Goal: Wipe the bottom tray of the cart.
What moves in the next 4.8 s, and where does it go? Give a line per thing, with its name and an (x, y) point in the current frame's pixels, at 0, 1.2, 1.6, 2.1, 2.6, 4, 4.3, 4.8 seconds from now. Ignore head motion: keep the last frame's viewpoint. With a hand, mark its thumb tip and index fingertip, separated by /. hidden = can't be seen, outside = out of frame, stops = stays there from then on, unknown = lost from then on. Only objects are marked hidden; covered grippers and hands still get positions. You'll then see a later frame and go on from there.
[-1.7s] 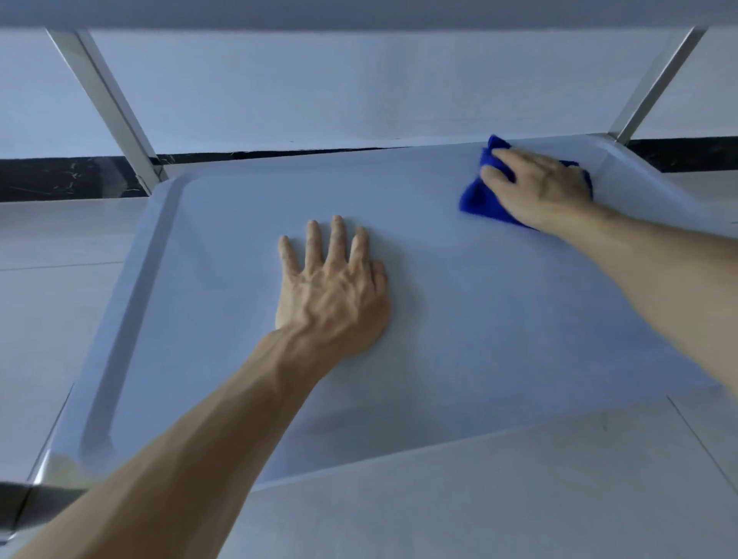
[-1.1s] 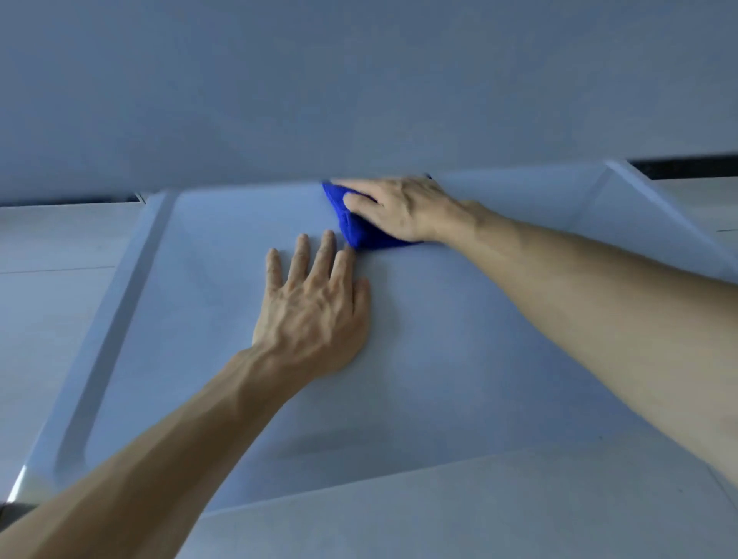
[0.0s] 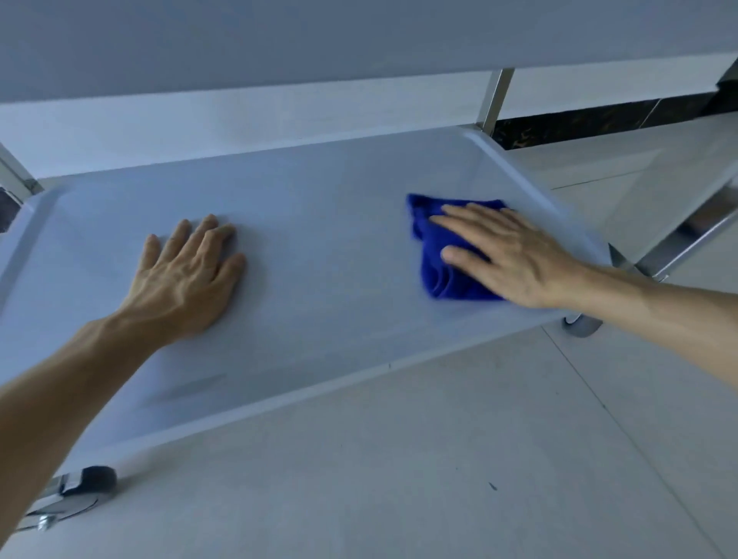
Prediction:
blue cleaning cloth: (459, 247) (429, 325) (544, 246) (542, 258) (433, 214) (425, 170) (476, 172) (512, 300)
left hand: (238, 252)/(229, 230) (320, 263)/(310, 228) (326, 259)/(313, 226) (340, 244)/(333, 220) (334, 250)/(330, 218) (328, 250)/(309, 218) (335, 251)/(318, 218) (339, 237)/(324, 211)
right hand: (451, 249)/(437, 215) (425, 368)/(401, 298) (534, 230)/(527, 208) (535, 249)/(547, 219) (399, 211)/(406, 185) (406, 154)/(413, 145) (463, 161)/(474, 150) (505, 313)/(486, 260)

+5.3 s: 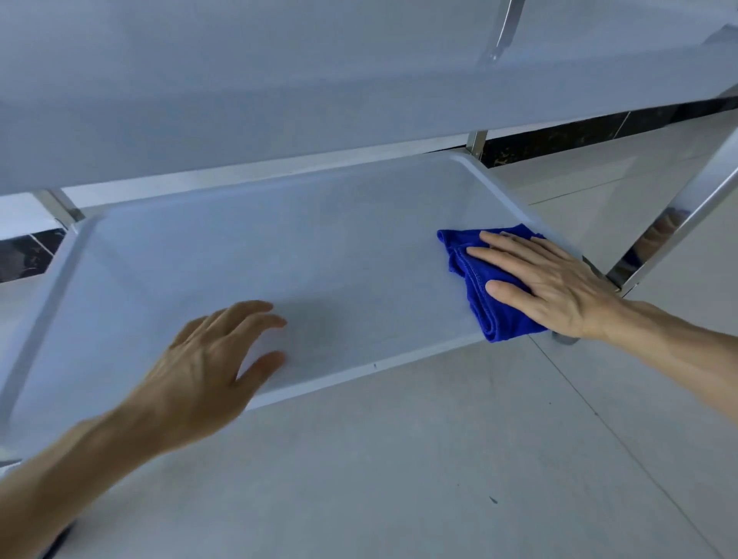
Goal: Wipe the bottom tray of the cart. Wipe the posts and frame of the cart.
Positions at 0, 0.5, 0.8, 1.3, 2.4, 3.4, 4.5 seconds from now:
blue cleaning cloth: (496, 279) (407, 254) (261, 325) (373, 328) (373, 329) (352, 334) (19, 411)
left hand: (279, 353)/(281, 330) (182, 365)/(197, 343) (173, 364)/(193, 341) (179, 360)/(196, 340) (307, 330)/(310, 303) (265, 317)/(279, 285) (54, 461)/(78, 381)
right hand: (495, 282)/(470, 247) (374, 252)/(392, 224) (233, 344)/(228, 294) (375, 377)/(355, 302) (393, 374)/(365, 302) (399, 292)/(383, 267) (446, 281)/(420, 265)

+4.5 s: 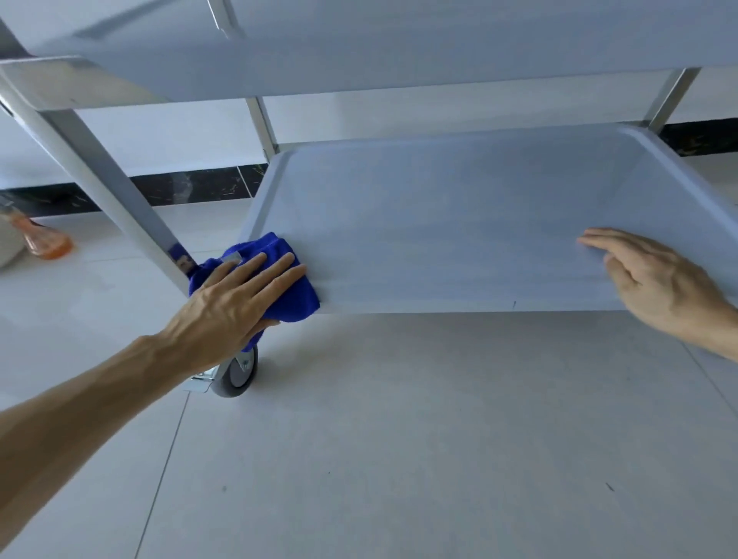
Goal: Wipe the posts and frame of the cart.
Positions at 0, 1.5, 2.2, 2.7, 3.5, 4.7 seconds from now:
blue cleaning cloth: (259, 282) (190, 273) (209, 316) (318, 317) outside outside
left hand: (271, 324)/(294, 272) (177, 240)/(165, 235) (200, 268)/(181, 294) (343, 236)/(323, 278) outside unknown
right hand: (613, 261)/(585, 241) (320, 347)/(315, 290) (313, 339)/(295, 268) (349, 317)/(334, 274) outside outside

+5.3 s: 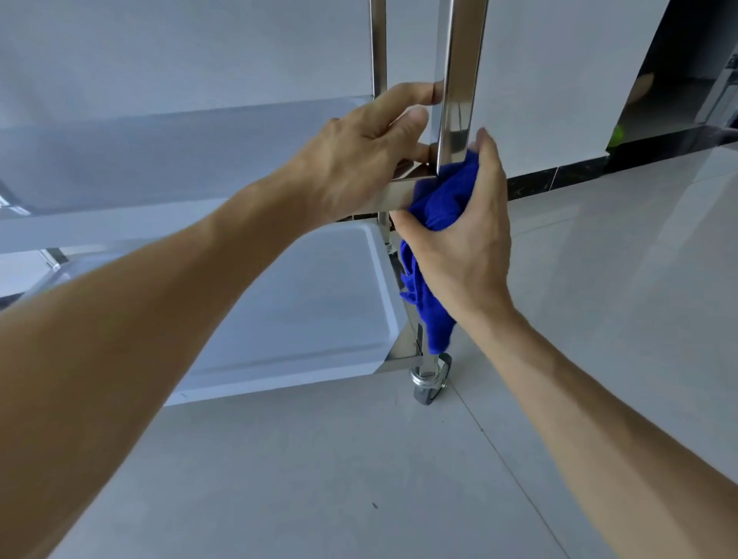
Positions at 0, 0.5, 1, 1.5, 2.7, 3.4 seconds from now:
blue cleaning cloth: (436, 242) (410, 355) (412, 318) (445, 329) outside (425, 2)
left hand: (418, 113)/(446, 106) (409, 123)/(435, 97) (397, 130)/(433, 99) (353, 108)/(391, 88) (317, 153)/(342, 135) (308, 163)/(330, 142)
right hand: (394, 211)/(472, 139) (397, 315)/(422, 292) (397, 278)/(425, 252) (422, 302)/(440, 260) outside outside

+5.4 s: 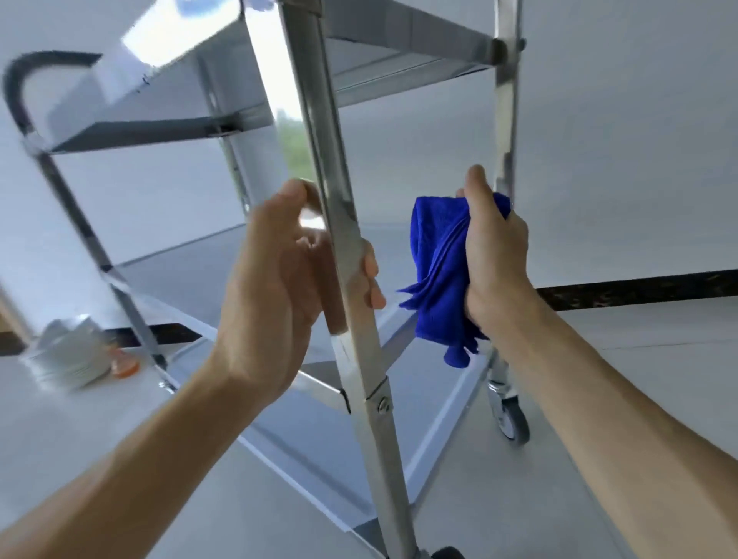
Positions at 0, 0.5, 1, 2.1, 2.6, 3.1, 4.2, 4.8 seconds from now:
blue cleaning cloth: (450, 271) (291, 265) (11, 467) (84, 429) (201, 383) (70, 422) outside outside
three-tier steel cart: (306, 282) (243, 297) (169, 314) (114, 320) stops
right hand: (471, 168)/(453, 211) (275, 154)/(285, 195) outside outside/(37, 390) (150, 392)/(174, 331) outside outside outside

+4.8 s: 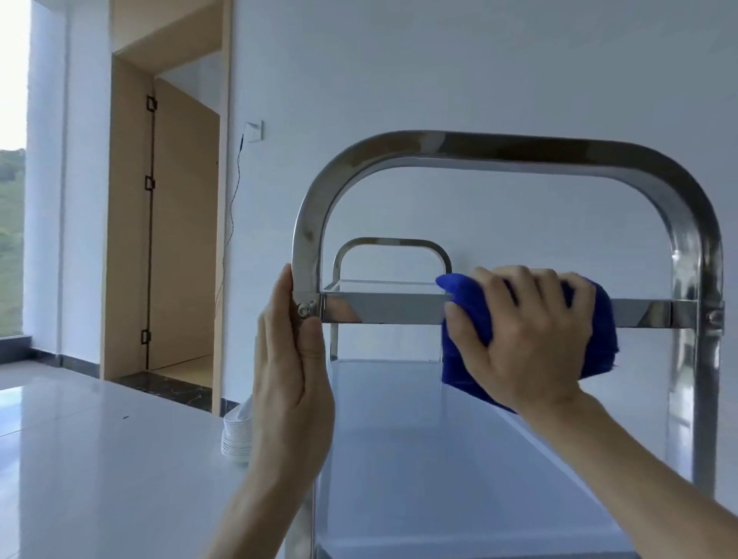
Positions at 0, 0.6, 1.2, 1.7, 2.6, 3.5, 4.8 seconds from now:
blue cleaning cloth: (525, 337) (596, 340) (589, 343) (596, 390) outside outside outside
left hand: (304, 323)/(286, 266) (317, 335)/(278, 274) (314, 332)/(270, 275) (330, 448)/(293, 378) outside outside outside
right hand: (463, 290)/(485, 278) (545, 294)/(559, 279) (523, 307)/(541, 279) (570, 359)/(567, 328) outside outside outside

